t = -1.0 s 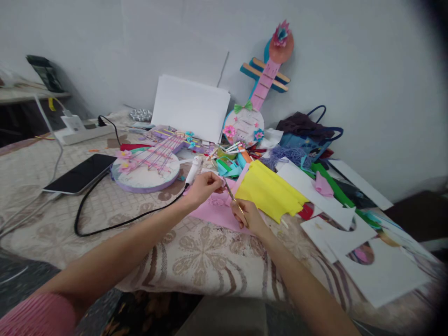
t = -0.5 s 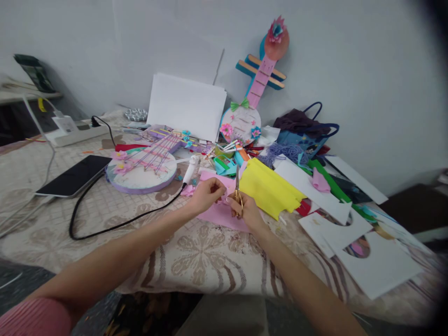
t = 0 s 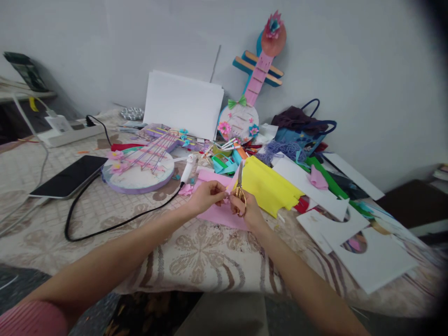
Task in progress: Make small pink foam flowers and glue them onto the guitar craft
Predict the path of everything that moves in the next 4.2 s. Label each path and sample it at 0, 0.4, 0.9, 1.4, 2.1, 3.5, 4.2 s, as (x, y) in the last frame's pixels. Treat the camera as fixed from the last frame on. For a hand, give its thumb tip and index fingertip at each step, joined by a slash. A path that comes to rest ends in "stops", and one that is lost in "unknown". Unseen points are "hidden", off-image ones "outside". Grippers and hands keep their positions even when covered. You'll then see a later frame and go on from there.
gold-handled scissors: (239, 187) (234, 192) (228, 197) (231, 195) (228, 196) stops
small pink foam piece: (227, 195) (222, 184) (219, 180) stops
left hand: (229, 195)/(225, 194) (223, 183)/(218, 185) (221, 179)/(216, 182) (223, 181)/(218, 182) (222, 179)/(216, 183) stops
right hand: (230, 197)/(231, 201) (231, 193)/(230, 207) (223, 201)/(228, 212) (227, 197)/(229, 210) (223, 201)/(228, 213) stops

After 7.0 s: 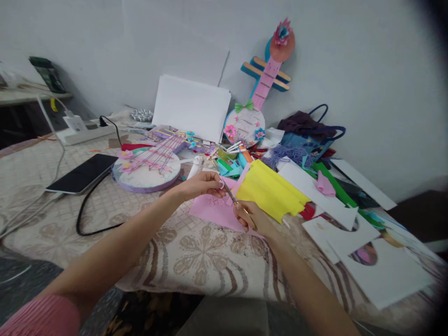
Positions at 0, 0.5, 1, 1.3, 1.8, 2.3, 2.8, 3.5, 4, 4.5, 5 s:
gold-handled scissors: (235, 202) (236, 202) (236, 202) (237, 194) (244, 190) (240, 194) (234, 197) (235, 198) (235, 198) (245, 188) (243, 191)
small pink foam piece: (222, 183) (222, 183) (222, 183) (226, 189) (232, 195) (230, 190) (226, 180) (226, 182) (226, 182) (233, 197) (233, 198)
left hand: (225, 187)/(220, 185) (225, 187)/(219, 185) (225, 187)/(219, 185) (229, 188)/(223, 188) (235, 193)/(228, 193) (232, 188)/(225, 188) (228, 181)/(222, 183) (227, 182)/(222, 184) (227, 182)/(222, 183) (234, 197)/(229, 199) (234, 202)/(238, 196)
right hand: (234, 204)/(239, 218) (234, 204)/(240, 218) (234, 205)/(241, 218) (232, 201)/(234, 211) (235, 197)/(236, 203) (235, 196)/(234, 207) (231, 202)/(233, 214) (231, 202)/(235, 215) (231, 202)/(236, 215) (234, 199)/(235, 200) (236, 203)/(239, 205)

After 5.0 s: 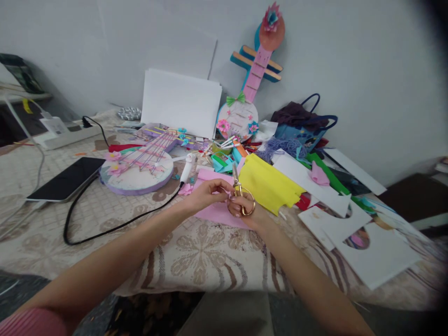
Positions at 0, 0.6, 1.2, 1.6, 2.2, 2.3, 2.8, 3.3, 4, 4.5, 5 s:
gold-handled scissors: (238, 187) (241, 185) (241, 185) (234, 190) (229, 196) stops
small pink foam piece: (228, 194) (228, 195) (229, 197) (222, 185) (220, 180) stops
left hand: (229, 198)/(233, 192) (230, 192)/(227, 194) (232, 195)/(226, 198) (224, 183)/(218, 186) (222, 179)/(216, 182) stops
right hand: (231, 199)/(235, 201) (230, 196)/(232, 199) (231, 197)/(232, 200) (233, 192)/(230, 206) (224, 202)/(229, 212) (224, 202)/(230, 212) (224, 202)/(229, 211) (224, 201)/(231, 211) stops

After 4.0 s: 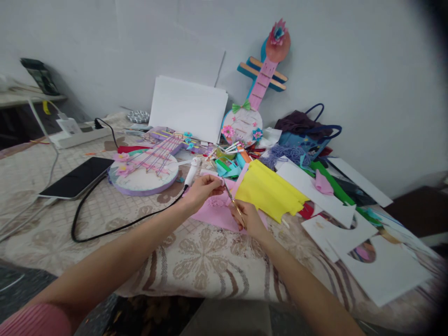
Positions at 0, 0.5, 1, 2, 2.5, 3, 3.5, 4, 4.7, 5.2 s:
gold-handled scissors: (232, 200) (234, 201) (234, 200) (236, 197) (234, 200) (232, 202) (232, 201) (231, 201) (239, 194) (250, 190)
small pink foam piece: (223, 182) (224, 182) (223, 182) (223, 183) (224, 186) (224, 184) (223, 184) (222, 184) (216, 175) hidden
left hand: (223, 182)/(221, 183) (226, 181)/(222, 183) (225, 182)/(221, 184) (227, 185)/(224, 184) (225, 184)/(221, 185) (226, 182)/(220, 185) (225, 183)/(220, 186) (224, 182)/(219, 186) (219, 176)/(215, 178) (211, 189)/(216, 191)
right hand: (228, 206)/(235, 216) (232, 203)/(234, 217) (233, 202)/(237, 217) (235, 199)/(236, 213) (234, 200)/(233, 215) (229, 205)/(232, 218) (227, 205)/(232, 218) (225, 206)/(232, 217) (236, 197)/(238, 210) (247, 190)/(245, 203)

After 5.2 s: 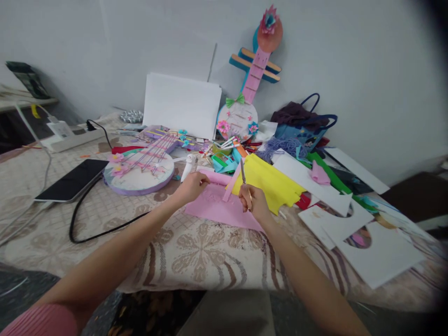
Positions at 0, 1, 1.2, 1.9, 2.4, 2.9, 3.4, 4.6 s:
gold-handled scissors: (245, 184) (250, 181) (252, 180) (259, 182) (244, 188) hidden hidden hidden
long pink foam strip: (232, 182) (237, 175) (240, 168) (244, 185) (225, 156) (241, 174) (255, 157) (253, 170)
left hand: (207, 185)/(212, 186) (227, 188)/(226, 189) (233, 182)/(229, 184) (238, 191)/(242, 189) (224, 168)/(223, 163) (241, 190)/(242, 187) (230, 188)/(230, 187) (231, 188)/(227, 189)
right hand: (242, 184)/(241, 197) (247, 181)/(244, 193) (243, 182)/(243, 190) (251, 180)/(252, 187) (243, 191)/(248, 192) (244, 183)/(247, 188) (234, 176)/(236, 181) (233, 185)/(233, 187)

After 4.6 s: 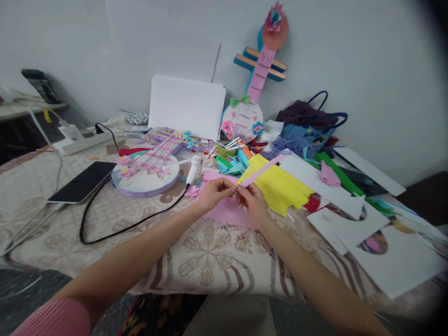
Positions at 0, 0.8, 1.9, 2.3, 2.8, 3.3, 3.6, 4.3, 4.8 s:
long pink foam strip: (260, 172) (262, 174) (259, 176) (260, 178) (262, 175) (261, 174) (264, 183) (279, 183) (278, 183)

